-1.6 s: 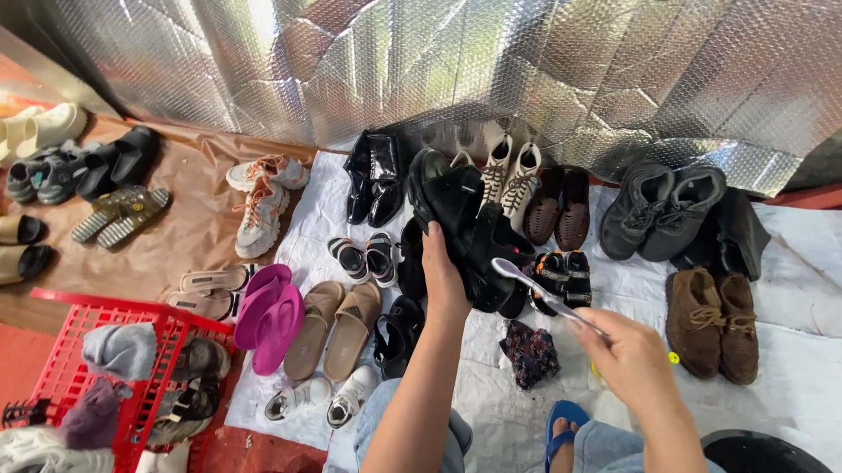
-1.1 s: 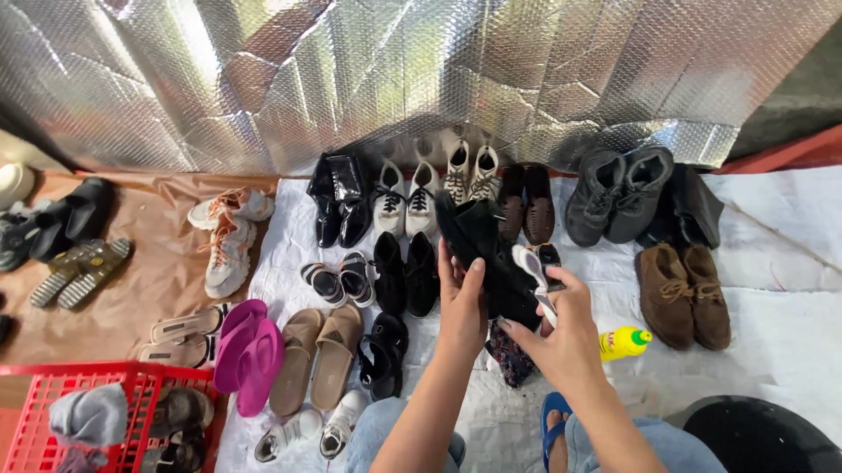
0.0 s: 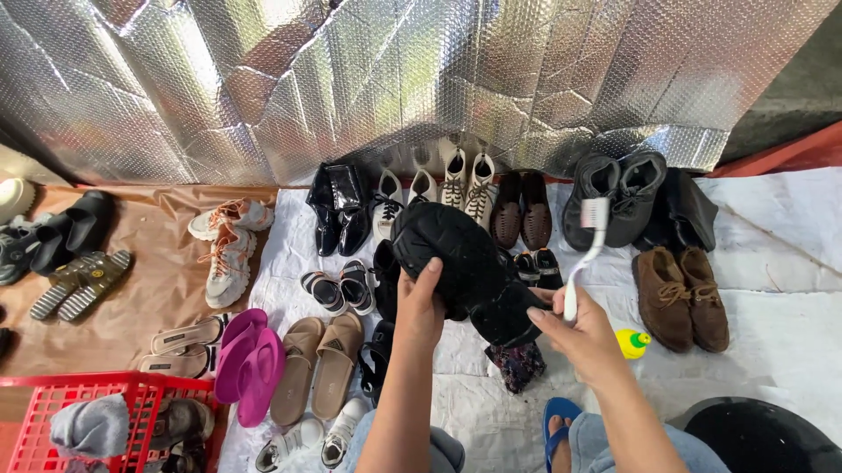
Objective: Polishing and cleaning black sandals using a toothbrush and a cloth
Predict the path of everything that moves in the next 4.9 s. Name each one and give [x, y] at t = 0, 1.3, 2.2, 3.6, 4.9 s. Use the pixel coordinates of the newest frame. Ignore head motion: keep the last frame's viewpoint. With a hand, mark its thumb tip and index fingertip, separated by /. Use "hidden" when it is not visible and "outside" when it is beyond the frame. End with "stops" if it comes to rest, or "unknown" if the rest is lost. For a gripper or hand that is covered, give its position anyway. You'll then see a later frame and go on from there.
black sandal: [467, 273] [476, 285] [502, 276] [471, 288] [483, 298]
white and purple toothbrush: [580, 267] [517, 267] [540, 248] [519, 267] [534, 299]
left hand: [436, 260]/[425, 233] [436, 243]/[440, 221] [476, 250]/[463, 230] [422, 244]/[418, 235] [440, 244]/[440, 237]
right hand: [534, 310]/[561, 314] [552, 303]/[532, 270] [565, 285]/[552, 256] [545, 293]/[530, 269] [567, 313]/[551, 300]

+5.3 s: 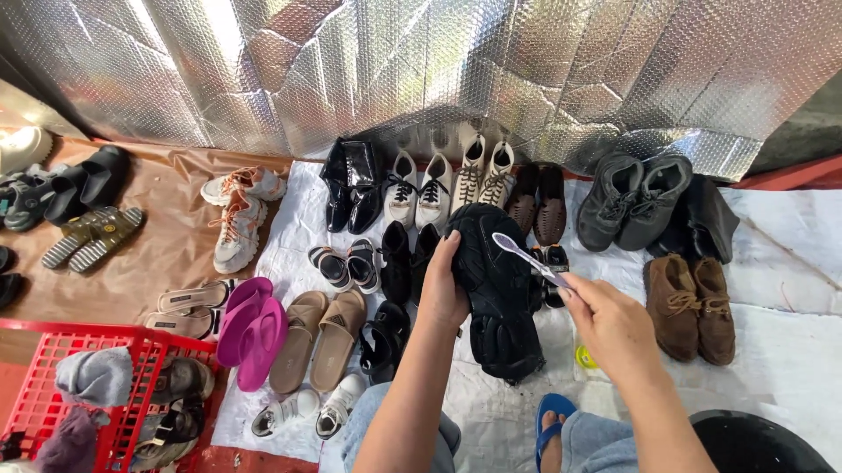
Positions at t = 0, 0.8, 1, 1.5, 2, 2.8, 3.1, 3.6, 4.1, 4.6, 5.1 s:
black sandal: [495, 292] [488, 283] [487, 283] [494, 276] [495, 277] [493, 281] [498, 283] [481, 280] [488, 292] [478, 283] [476, 285]
white and purple toothbrush: [542, 268] [538, 275] [523, 284] [535, 258] [516, 265] [502, 272] [518, 260] [513, 277] [528, 265] [544, 282] [550, 284]
left hand: [460, 232]/[463, 222] [439, 236]/[433, 234] [436, 237]/[446, 225] [452, 237]/[447, 221] [450, 240]/[455, 233] [450, 245]/[467, 251] [459, 246]/[469, 239] [416, 229]/[430, 230] [424, 224]/[445, 231] [410, 232]/[442, 227] [416, 228]/[444, 223]
right hand: [565, 295]/[560, 278] [563, 302]/[558, 281] [548, 309]/[544, 291] [549, 287]/[549, 282] [535, 292]/[539, 296] [516, 299]/[522, 312] [527, 285]/[529, 294] [532, 295]/[533, 300] [543, 284]/[545, 280] [567, 300]/[568, 282] [573, 304]/[571, 289]

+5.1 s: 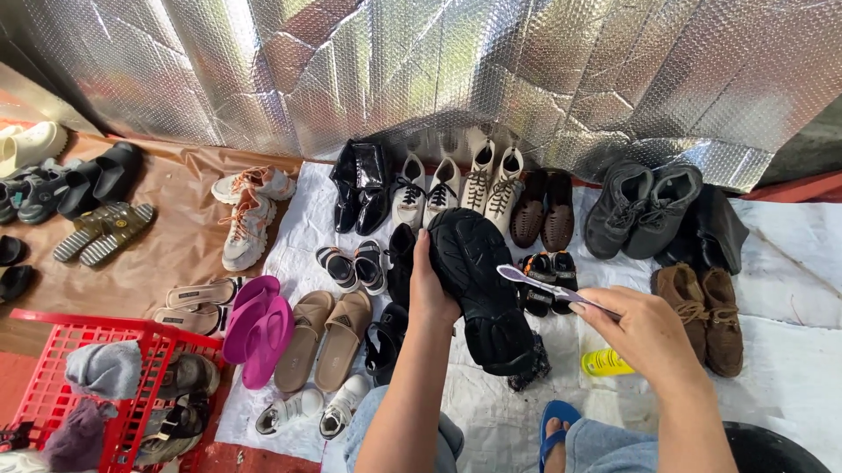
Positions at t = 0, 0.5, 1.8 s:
black sandal: [483, 289] [488, 291] [505, 302]
white and purple toothbrush: [556, 290] [547, 286] [552, 267]
left hand: [424, 231]/[452, 227] [425, 231]/[456, 229] [445, 239]/[479, 237]
right hand: [579, 310]/[578, 296] [572, 304]/[566, 294] [566, 293]/[567, 277]

